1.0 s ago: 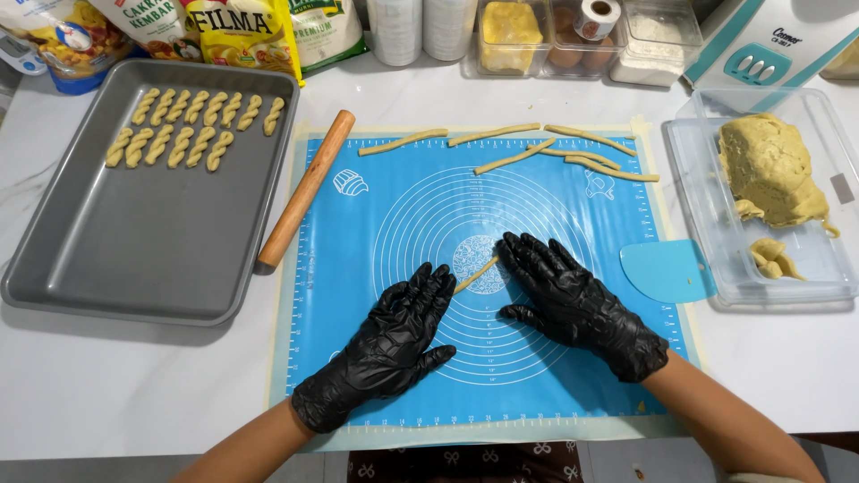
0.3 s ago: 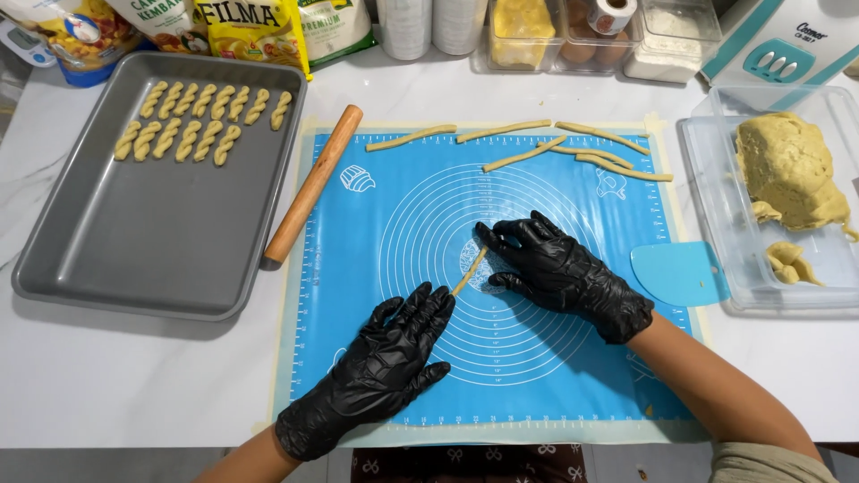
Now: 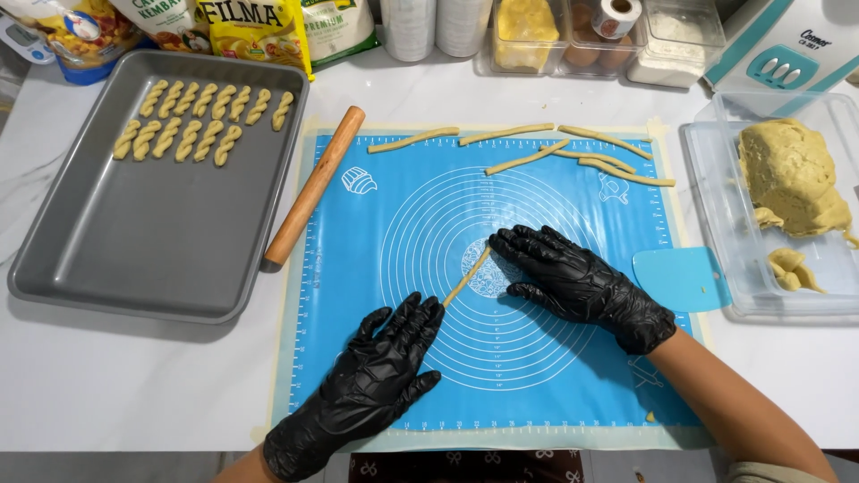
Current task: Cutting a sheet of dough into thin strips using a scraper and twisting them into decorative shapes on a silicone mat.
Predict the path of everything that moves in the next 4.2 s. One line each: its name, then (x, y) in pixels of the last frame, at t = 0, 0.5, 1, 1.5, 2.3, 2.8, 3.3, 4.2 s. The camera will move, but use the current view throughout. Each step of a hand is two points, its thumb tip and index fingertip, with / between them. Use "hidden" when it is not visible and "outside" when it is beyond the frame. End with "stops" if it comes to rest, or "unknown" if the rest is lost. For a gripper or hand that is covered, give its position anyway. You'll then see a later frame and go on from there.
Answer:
thin dough strip: (467, 276) (462, 277) (460, 274) (464, 270) (493, 225) (502, 239) (502, 225) (504, 199)
left hand: (438, 374)/(443, 313) (442, 389)/(446, 327) (459, 401)/(469, 336) (454, 338)/(489, 318) (477, 217)/(489, 194) (499, 216)/(515, 155) (524, 252)/(534, 175) (486, 217)/(488, 195)
right hand: (512, 293)/(492, 241) (509, 273)/(484, 234) (486, 247)/(453, 219) (481, 230)/(441, 211) (515, 222)/(497, 162) (513, 231)/(501, 197) (514, 218)/(504, 202) (547, 201)/(529, 178)

